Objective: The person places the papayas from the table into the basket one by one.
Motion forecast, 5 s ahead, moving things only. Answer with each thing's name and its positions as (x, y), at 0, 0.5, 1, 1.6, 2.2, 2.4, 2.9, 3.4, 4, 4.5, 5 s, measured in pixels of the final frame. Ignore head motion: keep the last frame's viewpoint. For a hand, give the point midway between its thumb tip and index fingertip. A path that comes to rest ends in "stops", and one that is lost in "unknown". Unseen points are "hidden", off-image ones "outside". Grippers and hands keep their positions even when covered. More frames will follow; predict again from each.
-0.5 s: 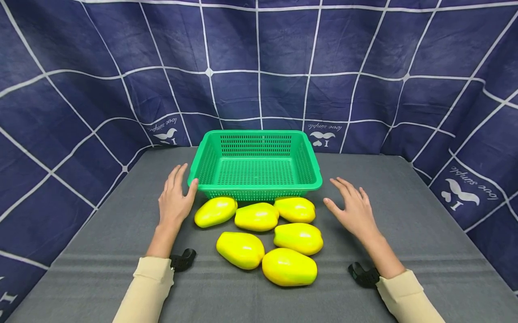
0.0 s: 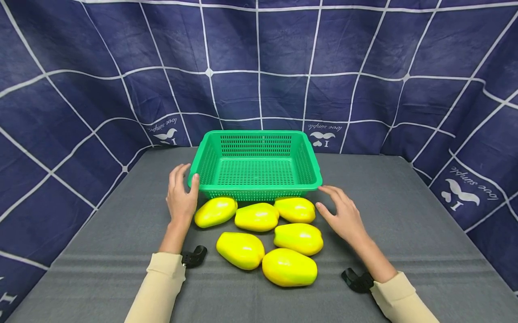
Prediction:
yellow papaya: (295, 210) (295, 210) (295, 210) (294, 209) (294, 209) (293, 209) (291, 207) (300, 195) (309, 173) (310, 167) (301, 170)
left hand: (188, 170) (191, 172) (195, 175) stops
right hand: (317, 197) (311, 204) (308, 207) (305, 209) (307, 209) (307, 208) (305, 207) (315, 197) (321, 176) (319, 172) (305, 171)

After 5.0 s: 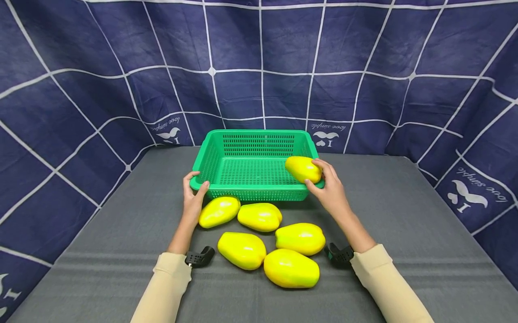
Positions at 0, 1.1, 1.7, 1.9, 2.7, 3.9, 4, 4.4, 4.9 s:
yellow papaya: (303, 170) (286, 178) stops
yellow papaya: (301, 239) (301, 239) (301, 239) (301, 239) (300, 238) (301, 229) (302, 227) (307, 214) (317, 198)
right hand: (308, 171) (309, 179) (310, 211) (311, 218) (307, 231) (308, 223) (309, 220) (316, 211) (326, 198)

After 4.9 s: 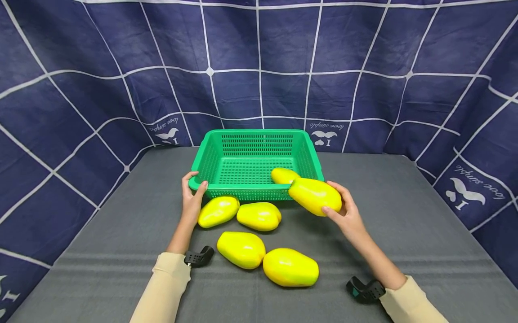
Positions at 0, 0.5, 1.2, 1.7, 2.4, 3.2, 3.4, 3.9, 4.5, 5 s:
yellow papaya: (316, 196) (313, 172) (300, 169) (290, 170) (288, 172) (224, 154) stops
right hand: (325, 197) (320, 171) (307, 164) (298, 168) (302, 167) (301, 166) (297, 168) (280, 187) (267, 209) (256, 218)

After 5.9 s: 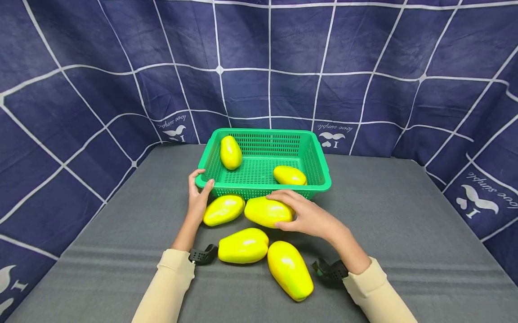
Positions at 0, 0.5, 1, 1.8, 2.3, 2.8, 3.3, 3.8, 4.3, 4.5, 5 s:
yellow papaya: (269, 212) (278, 196) (298, 171) (302, 168) (294, 171) (287, 172) (265, 171) stops
right hand: (268, 214) (279, 197) (299, 173) (306, 168) (302, 173) (300, 175) (302, 174) (302, 174) (296, 183) (291, 187) (282, 206)

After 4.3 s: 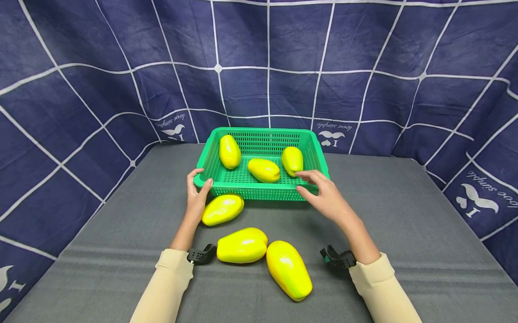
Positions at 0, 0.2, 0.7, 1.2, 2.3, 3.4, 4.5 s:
yellow papaya: (289, 270) (289, 270) (289, 270) (289, 270) (288, 270) (293, 245) (303, 183)
right hand: (295, 182) (290, 187) (281, 206) (280, 227) (273, 256) (285, 227) (316, 171)

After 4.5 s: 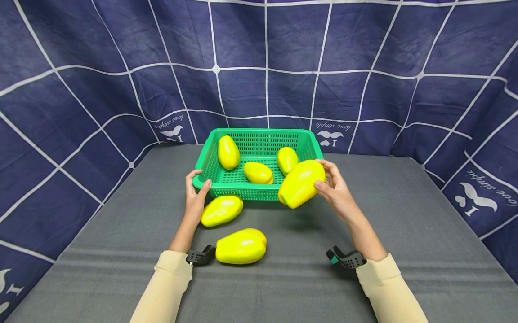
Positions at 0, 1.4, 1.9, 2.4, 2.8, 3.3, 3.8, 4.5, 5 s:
yellow papaya: (302, 183) (307, 172) (301, 177) stops
right hand: (314, 171) (309, 172) (309, 173) (276, 195) (259, 217) (248, 240) (242, 247) (242, 248) (247, 237)

